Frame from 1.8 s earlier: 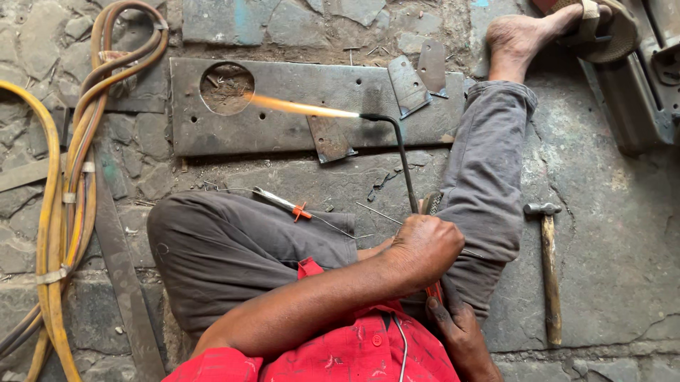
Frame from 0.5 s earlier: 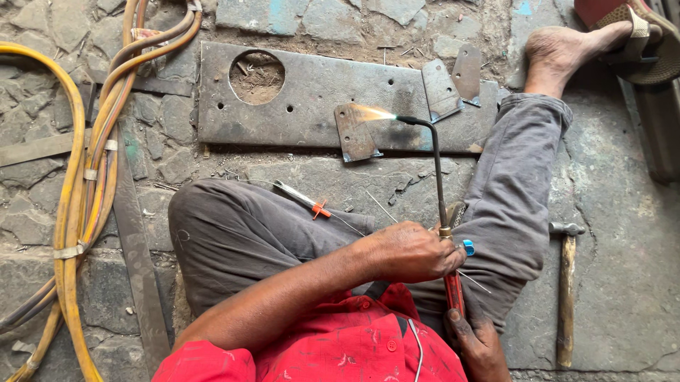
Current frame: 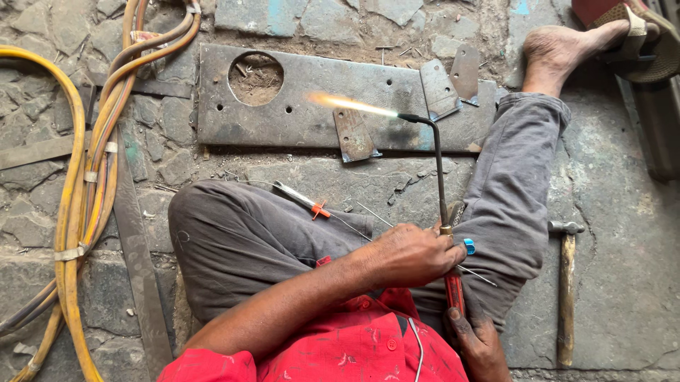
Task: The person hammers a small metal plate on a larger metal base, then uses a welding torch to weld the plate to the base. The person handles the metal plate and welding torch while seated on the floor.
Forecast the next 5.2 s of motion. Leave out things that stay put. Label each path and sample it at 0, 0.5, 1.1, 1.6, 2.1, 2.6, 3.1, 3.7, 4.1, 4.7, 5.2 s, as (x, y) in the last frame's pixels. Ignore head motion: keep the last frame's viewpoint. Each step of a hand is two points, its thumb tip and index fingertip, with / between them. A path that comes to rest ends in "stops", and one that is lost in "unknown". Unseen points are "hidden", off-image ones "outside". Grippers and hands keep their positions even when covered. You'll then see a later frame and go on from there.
gas welding torch with red handle: (446, 230) (446, 228) (445, 227) (451, 257) (448, 260) (448, 265) (446, 267) (440, 257) stops
thin metal filler rod: (426, 245) (436, 230) (439, 227) (329, 153) (339, 168) (340, 171) (379, 199) (407, 252) stops
left hand: (453, 268)/(457, 248) (468, 258)/(465, 252) (468, 249)/(467, 240) (327, 148)/(330, 149) (335, 165)/(341, 167) (338, 166)/(345, 168) (398, 208)/(402, 207) (415, 265)/(442, 255) (418, 264)/(437, 254) (422, 267)/(438, 256) (422, 267)/(438, 257)
right hand: (452, 312)/(451, 285) (453, 315)/(455, 286) (453, 313)/(458, 282) (462, 340)/(475, 305) (459, 336)/(476, 305) (458, 343)/(477, 312) (455, 344)/(473, 312) (452, 344)/(468, 310) (453, 349)/(471, 315) stops

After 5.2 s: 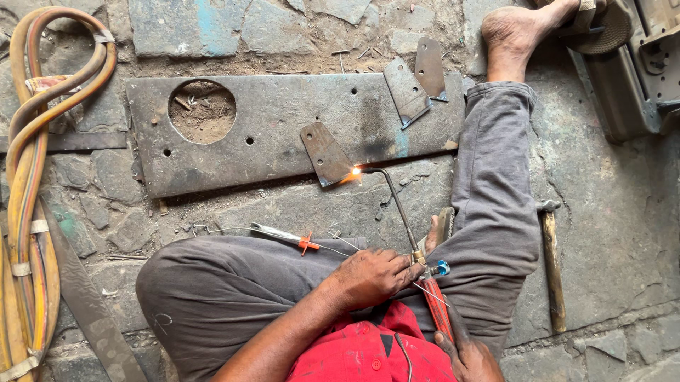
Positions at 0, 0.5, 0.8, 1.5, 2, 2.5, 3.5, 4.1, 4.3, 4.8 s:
thin metal filler rod: (391, 270) (391, 270) (390, 270) (406, 254) (411, 254) (411, 255) (413, 254) (353, 204) (276, 192) (291, 187)
left hand: (405, 282)/(419, 267) (406, 282)/(418, 267) (404, 282)/(418, 268) (448, 289)/(429, 260) (450, 288)/(430, 268) (448, 288)/(430, 271) (448, 284)/(428, 269) (382, 223)/(383, 214) (291, 185)/(299, 182) (284, 185)/(294, 184)

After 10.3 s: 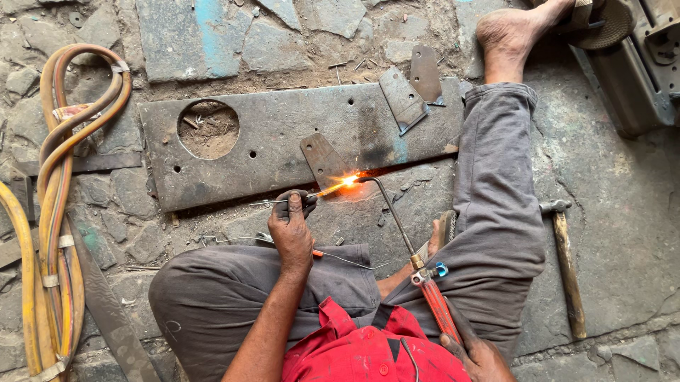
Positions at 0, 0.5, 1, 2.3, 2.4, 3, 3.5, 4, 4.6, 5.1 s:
gas welding torch with red handle: (416, 261) (416, 260) (415, 261) (420, 255) (420, 253) (416, 245) (416, 245) (417, 244) (421, 248) (420, 251)
thin metal filler rod: (299, 197) (299, 197) (298, 197) (429, 259) (429, 258) (430, 254) (429, 254) (430, 255) (409, 276) (417, 282)
left hand: (295, 196)/(301, 194) (294, 195)/(301, 193) (293, 195)/(300, 193) (465, 292)/(437, 270) (466, 292)/(436, 271) (446, 274)/(441, 270) (444, 273)/(439, 269) (444, 276)/(441, 273) (445, 292)/(437, 282) (437, 299)/(438, 288)
right hand: (446, 339)/(451, 301) (445, 338)/(450, 300) (443, 338)/(447, 302) (447, 327)/(446, 293) (445, 325)/(445, 291) (436, 313)/(438, 282) (437, 311)/(438, 281) (435, 310)/(438, 280) (439, 312)/(439, 282) (439, 319)/(437, 287)

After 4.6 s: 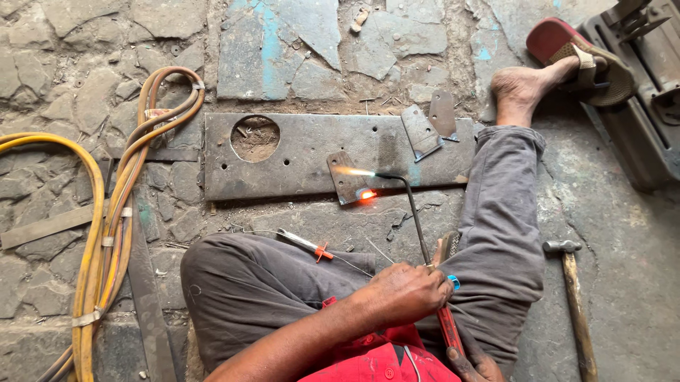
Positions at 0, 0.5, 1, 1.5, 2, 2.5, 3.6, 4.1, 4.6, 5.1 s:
gas welding torch with red handle: (430, 270) (429, 271) (426, 274) (427, 276) (428, 271) (441, 278) (440, 283) stops
thin metal filler rod: (410, 280) (417, 287) (414, 282) (414, 282) (409, 271) (325, 200) (323, 206) stops
left hand: (442, 297)/(436, 289) (435, 304)/(438, 296) (431, 309)/(431, 303) (430, 309)/(431, 305) (431, 295)/(431, 283) (346, 207)/(346, 202) (319, 202)/(325, 203) stops
right hand: (451, 349)/(454, 319) (449, 353)/(450, 322) (451, 358)/(451, 329) (450, 359)/(451, 330) (457, 358)/(458, 330) (463, 358)/(468, 330) (466, 359)/(470, 327) (468, 363)/(472, 331) stops

